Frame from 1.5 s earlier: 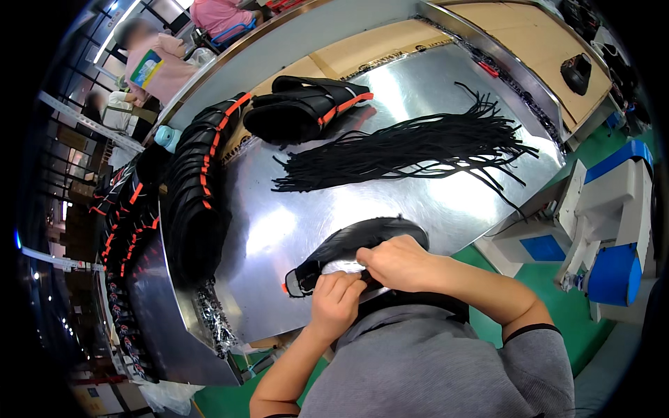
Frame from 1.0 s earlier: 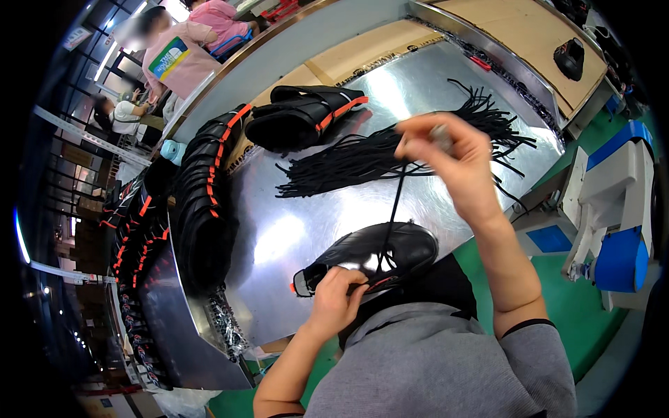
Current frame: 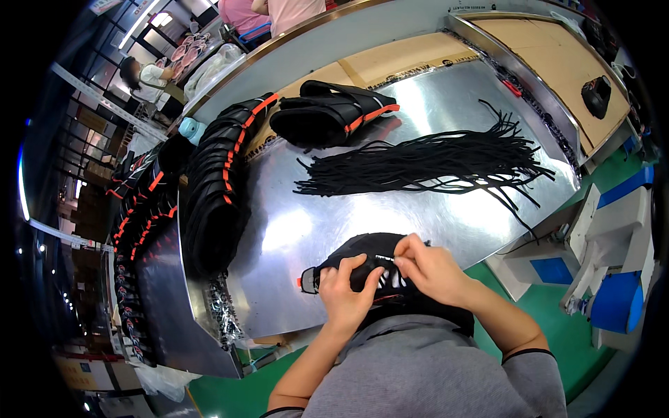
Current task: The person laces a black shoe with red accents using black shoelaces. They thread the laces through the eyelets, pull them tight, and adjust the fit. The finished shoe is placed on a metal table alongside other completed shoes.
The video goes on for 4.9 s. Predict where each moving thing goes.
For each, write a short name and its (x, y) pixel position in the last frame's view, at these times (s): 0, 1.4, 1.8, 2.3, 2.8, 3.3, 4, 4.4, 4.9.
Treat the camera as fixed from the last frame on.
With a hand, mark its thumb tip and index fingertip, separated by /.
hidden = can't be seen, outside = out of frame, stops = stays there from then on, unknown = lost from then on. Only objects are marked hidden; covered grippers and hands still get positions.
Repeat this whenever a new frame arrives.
black shoe upper with red accents: (368, 266) (379, 257) (384, 262) (383, 251) (357, 213) (365, 222) (366, 246) (370, 242) (372, 241)
black shoelace: (391, 276) (390, 257) (388, 257) (398, 258) (380, 244) (380, 237) (387, 230) (393, 230) (389, 235)
small metal lacing hook tool: (391, 259) hidden hidden (422, 261) (389, 337) (400, 283) (396, 226) (397, 242) (398, 261)
left hand: (376, 271)/(361, 259) (369, 245)/(356, 232) (329, 272)/(328, 244) (384, 279)/(378, 270) (362, 238)/(359, 235) (370, 251)/(368, 244) (383, 263)/(372, 253) (384, 259)/(372, 256) (384, 263)/(373, 259)
right hand: (396, 265)/(401, 252) (405, 230)/(403, 222) (402, 223)/(403, 219) (418, 264)/(423, 255) (400, 331)/(393, 323) (386, 293)/(385, 291) (387, 230)/(387, 222) (407, 254)/(412, 246) (401, 263)/(407, 258)

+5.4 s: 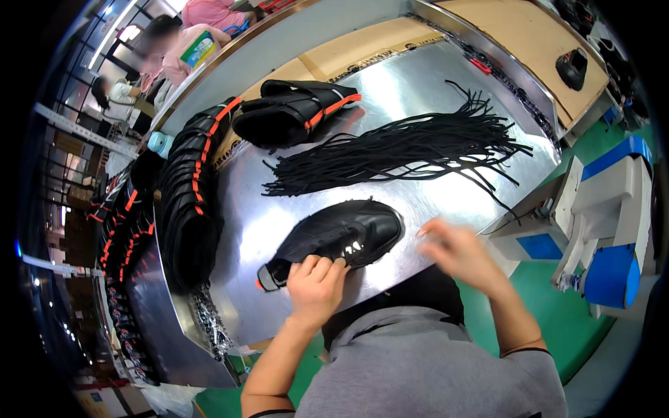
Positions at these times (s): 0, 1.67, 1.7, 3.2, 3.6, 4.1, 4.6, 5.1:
black shoe upper with red accents: (332, 239) (338, 261) (337, 262) (348, 253) (350, 255) (348, 248) (354, 230) (345, 229)
black shoelace: (352, 242) (359, 271) (358, 272) (359, 255) (353, 257) (348, 237) (357, 228) (354, 230)
small metal lacing hook tool: hidden (365, 237) (364, 239) (386, 213) (372, 230) (353, 252) (373, 285) (375, 250)
left hand: (346, 267)/(343, 262) (342, 258)/(324, 244) (345, 260)/(324, 246) (343, 252)/(310, 222) (337, 274)/(322, 227) (335, 245)/(333, 232) (329, 218)/(330, 210) (339, 257)/(334, 247)
right hand: (425, 248)/(425, 235) (351, 252)/(351, 250) (351, 251)/(351, 250) (384, 215)/(381, 208) (376, 218)/(376, 210) (355, 248)/(350, 243) (364, 284)/(353, 275) (363, 252)/(366, 246)

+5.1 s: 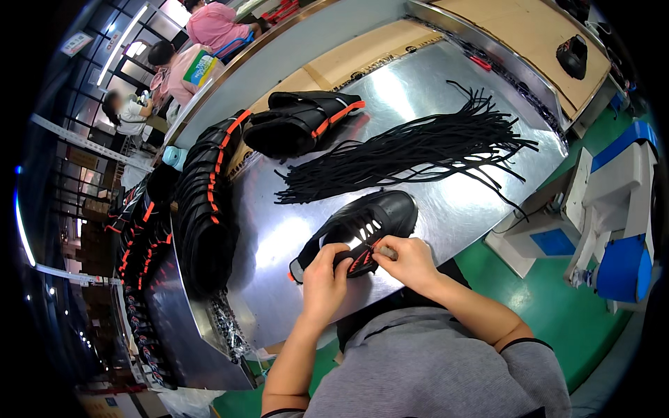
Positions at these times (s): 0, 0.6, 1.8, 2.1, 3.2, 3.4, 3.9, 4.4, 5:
black shoe upper with red accents: (355, 233) (354, 230) (370, 246) (376, 252) (364, 252) (361, 252) (345, 266) (312, 289) (208, 283)
black shoelace: (365, 233) (362, 230) (379, 242) (374, 249) (376, 256) (377, 256) (365, 255) (332, 259) hidden
small metal lacing hook tool: (386, 252) (377, 234) hidden hidden hidden hidden hidden hidden (328, 166)
left hand: (351, 260)/(345, 250) (361, 254)/(349, 246) (361, 267)/(364, 259) (353, 275)/(359, 273) (370, 255)/(364, 252) (371, 253)/(365, 252) (348, 312)/(347, 311) (305, 307)/(313, 289) (238, 262)/(233, 254)
right hand: (373, 255)/(377, 248) (363, 235)/(367, 228) (395, 202)/(390, 203) (377, 201)/(375, 195) (380, 214)/(378, 208) (379, 212)/(379, 206) (379, 212)/(379, 205) (347, 239)/(347, 232) (328, 177)/(330, 167)

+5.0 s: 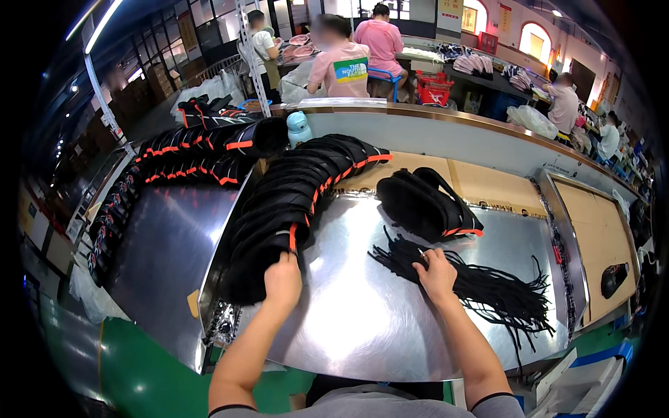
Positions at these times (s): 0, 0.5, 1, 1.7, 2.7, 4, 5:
black shoe upper with red accents: (259, 266) (276, 247) stops
black shoe upper with red accents: (416, 210) (416, 210) (407, 206) (385, 328) (395, 326) (391, 332) (415, 306)
black shoelace: hidden hidden (474, 337) (468, 349) (462, 347) (436, 373) (405, 361)
small metal lacing hook tool: (424, 256) (448, 298) (477, 355) hidden (422, 343) hidden (409, 334)
left hand: (292, 267)/(292, 258) (364, 261)/(368, 246) (363, 178)/(363, 172) (363, 312)/(368, 308) (405, 330)/(407, 332) (391, 319)/(400, 337) (385, 334)/(395, 321)
right hand: (417, 264)/(425, 258) (413, 280)/(412, 275) (469, 360)/(464, 358) (409, 360)/(404, 358) (410, 344)/(425, 334) (430, 333)/(441, 314) (395, 335)/(395, 332)

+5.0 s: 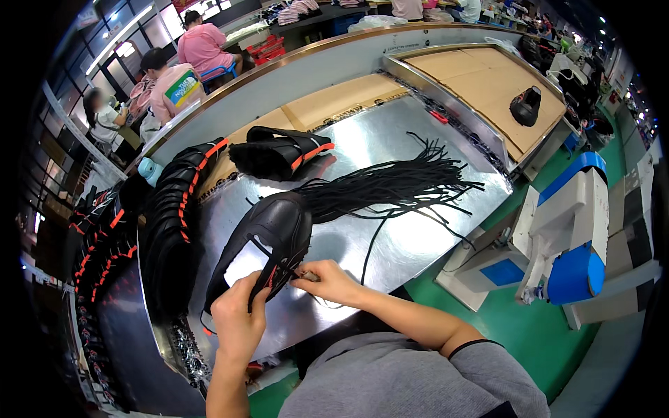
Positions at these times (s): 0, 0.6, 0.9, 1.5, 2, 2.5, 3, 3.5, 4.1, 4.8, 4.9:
black shoe upper with red accents: (261, 251) (244, 216) (302, 282) (298, 287) (307, 276) (305, 276) (309, 283) (292, 283) (291, 275) (294, 271) (295, 271)
black shoelace: (324, 302) (326, 278) (357, 251) (363, 252) (349, 240) (363, 243) (364, 245) (346, 291) (346, 300) (338, 297) (335, 296)
small metal lacing hook tool: (308, 276) (318, 268) (323, 264) (332, 256) (379, 253) (335, 281) (367, 255) (398, 227) (367, 243) (361, 245) (357, 241)
left hand: (263, 289)/(261, 274) (233, 252)/(225, 241) (302, 305)/(296, 293) (326, 279)/(315, 279) (323, 270)/(314, 273) (322, 270)/(313, 273) (321, 294)/(323, 280) (300, 315)/(311, 303) (309, 306)/(316, 293) (314, 294)/(320, 277) (311, 286)/(311, 273)
right hand: (292, 284)/(297, 282) (389, 325)/(392, 318) (354, 271)/(347, 267) (319, 259)/(317, 253) (371, 243)/(367, 241) (339, 285)/(344, 277) (327, 285)/(333, 271) (382, 231)/(385, 229) (347, 253)/(359, 246) (345, 258)/(348, 236) (336, 260)/(342, 237)

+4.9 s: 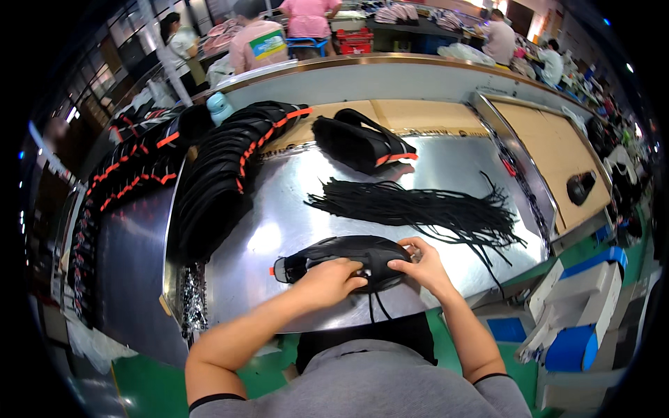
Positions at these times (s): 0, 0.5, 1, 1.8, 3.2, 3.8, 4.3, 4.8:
black shoe upper with red accents: (347, 261) (353, 269) (347, 286) (384, 283) (358, 278) (359, 268) (359, 271) (358, 277)
black shoelace: (376, 298) (373, 290) (363, 302) (270, 258) (379, 283) (387, 294) (388, 295) (382, 302)
small metal lacing hook tool: (414, 254) hidden hidden hidden (394, 265) (392, 280) (390, 277) hidden
left hand: (360, 282)/(362, 268) (362, 260)/(363, 261) (364, 278)/(364, 277) (165, 228)/(165, 226) (359, 250)/(366, 277) (371, 276)/(368, 273) (372, 279)/(369, 272) (360, 269)/(366, 284)
right hand: (391, 264)/(400, 245) (392, 267)/(397, 267) (386, 292)/(391, 290) (434, 273)/(437, 271) (378, 262)/(380, 250) (386, 286)/(391, 269) (392, 280)/(394, 271) (387, 277)/(389, 262)

